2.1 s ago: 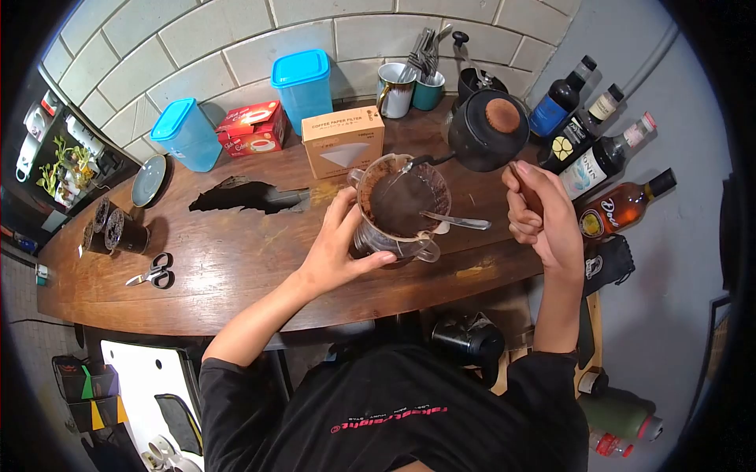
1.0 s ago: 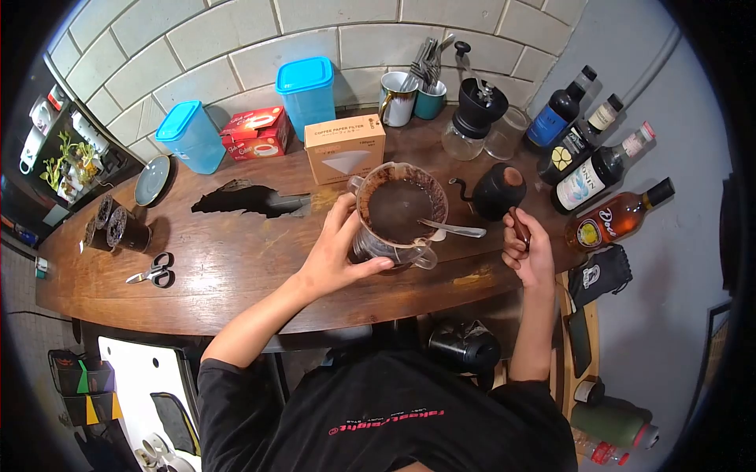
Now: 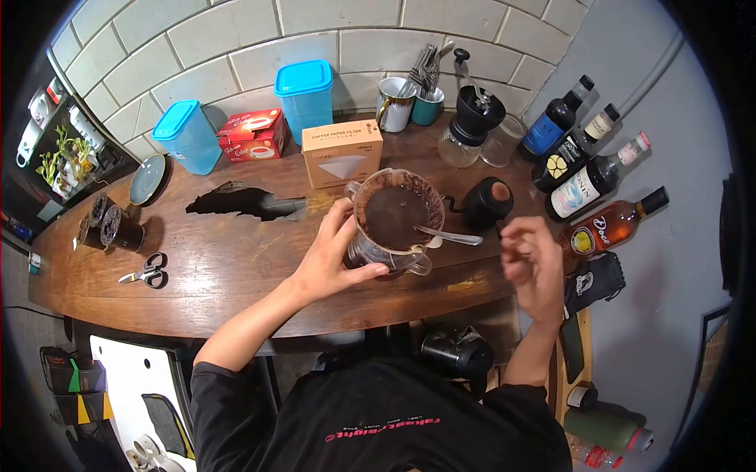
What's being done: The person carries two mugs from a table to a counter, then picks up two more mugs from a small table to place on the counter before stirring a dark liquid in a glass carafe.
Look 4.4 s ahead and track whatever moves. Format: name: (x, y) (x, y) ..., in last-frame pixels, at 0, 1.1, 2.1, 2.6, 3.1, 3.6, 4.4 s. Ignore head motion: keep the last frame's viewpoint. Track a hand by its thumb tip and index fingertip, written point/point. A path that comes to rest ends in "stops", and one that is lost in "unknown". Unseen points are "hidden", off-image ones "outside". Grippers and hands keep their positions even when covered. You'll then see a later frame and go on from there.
metal spoon: (448, 235) hidden (434, 178) (378, 192) (384, 222) (381, 215) (398, 206)
left hand: (385, 271)/(371, 212) (387, 270)/(378, 211) (372, 261)/(366, 204) stops
right hand: (507, 247)/(506, 237) (414, 205)/(413, 196) (434, 176)/(423, 165) (419, 188)/(412, 176) (425, 229)/(419, 217) (415, 227)/(409, 210) (426, 210)/(429, 198)

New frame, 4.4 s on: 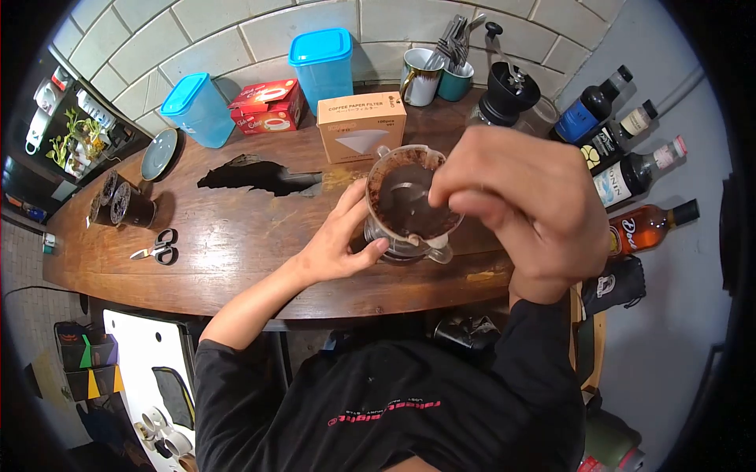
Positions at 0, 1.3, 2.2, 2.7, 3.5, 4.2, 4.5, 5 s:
metal spoon: (419, 191) hidden hidden hidden (459, 235) (456, 189) (452, 189) (471, 199)
left hand: (384, 245)/(389, 190) (356, 274)/(328, 223) (353, 269)/(326, 227) (385, 246)/(350, 185) (384, 252)/(366, 177) (391, 252)/(387, 174) (394, 258)/(395, 183) (392, 255)/(394, 189)
right hand: (453, 207)/(457, 191) (473, 234)/(475, 226) (427, 257)/(432, 243) (446, 253)/(443, 239) (451, 247)/(459, 237) (452, 194)/(453, 188) (442, 193)/(449, 185) (476, 192)/(472, 199)

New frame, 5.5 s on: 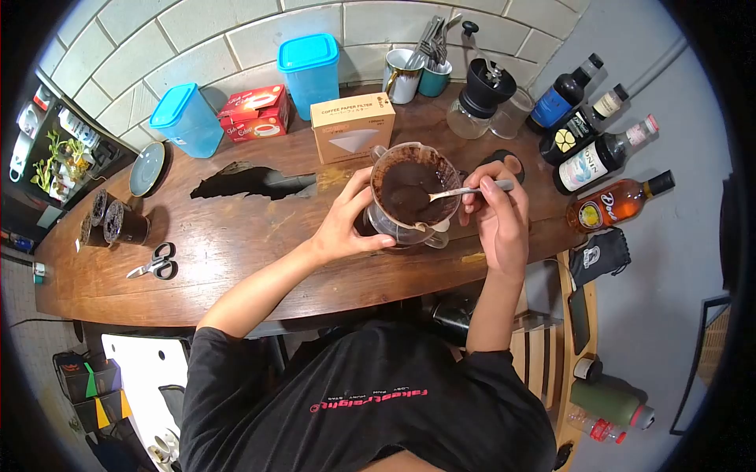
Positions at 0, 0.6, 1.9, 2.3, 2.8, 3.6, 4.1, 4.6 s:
metal spoon: (458, 191) (455, 198) (469, 180) (443, 196) (472, 185) (471, 181) (457, 192) (468, 182)
right hand: (490, 178)/(475, 182) (481, 210)/(476, 208) (473, 192)/(478, 189) (450, 206)/(456, 203) (486, 173)/(477, 180) (496, 187)/(498, 187) (458, 196)/(461, 195) (488, 174)/(477, 177)

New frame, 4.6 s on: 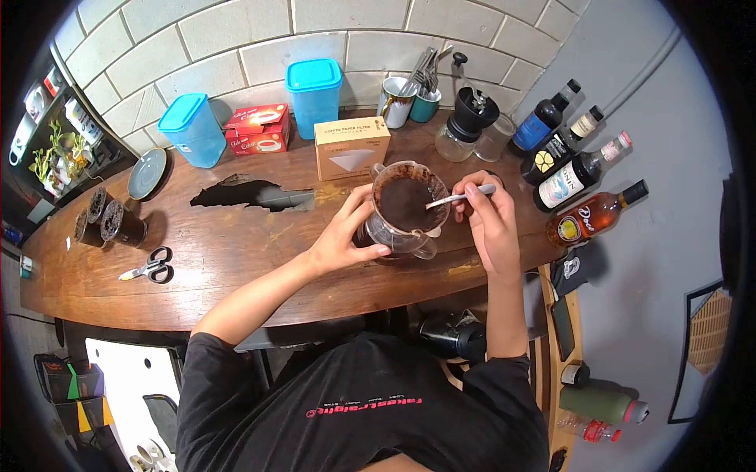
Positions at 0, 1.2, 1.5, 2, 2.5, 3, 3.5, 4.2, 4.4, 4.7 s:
metal spoon: (455, 197) (460, 198) (255, 197) (255, 197) (255, 197) (255, 197) (226, 208) (193, 239) (190, 245) (190, 249)
glass carafe with coffee dripper: (406, 211) (404, 211) (403, 213) (332, 236) (219, 272) (183, 268) (178, 270) stops
left hand: (389, 254)/(386, 201) (395, 257)/(387, 198) (398, 256)/(387, 201) (339, 279)/(310, 228) (239, 312)/(201, 281) (201, 304)/(170, 275) (197, 309)/(163, 274) stops
right hand: (473, 186)/(463, 189) (465, 197)/(460, 189) (443, 235)/(432, 241) (369, 256)/(376, 274) (258, 278)/(272, 290) (216, 272)/(217, 264) (149, 248)/(170, 251) (135, 272)/(137, 264) (134, 277)/(138, 266) (139, 275)/(142, 267)

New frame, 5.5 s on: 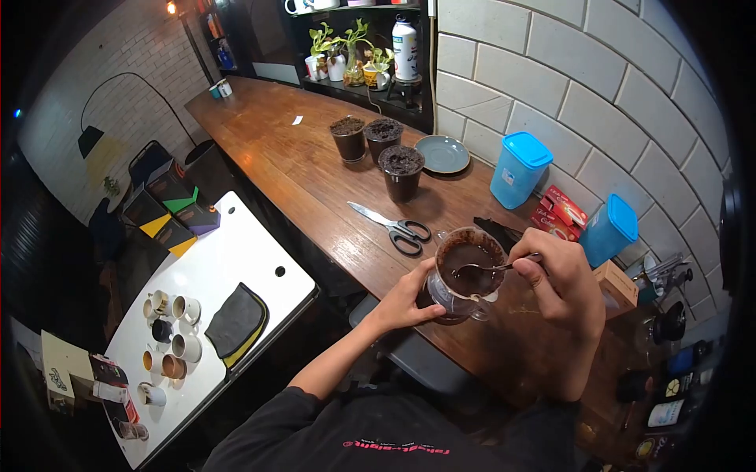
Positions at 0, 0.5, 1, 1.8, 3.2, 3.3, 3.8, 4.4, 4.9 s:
right hand: (516, 267)/(520, 261) (507, 275)/(510, 265) (505, 282)/(503, 268) (504, 279)/(501, 265) (505, 268)/(504, 258) stops

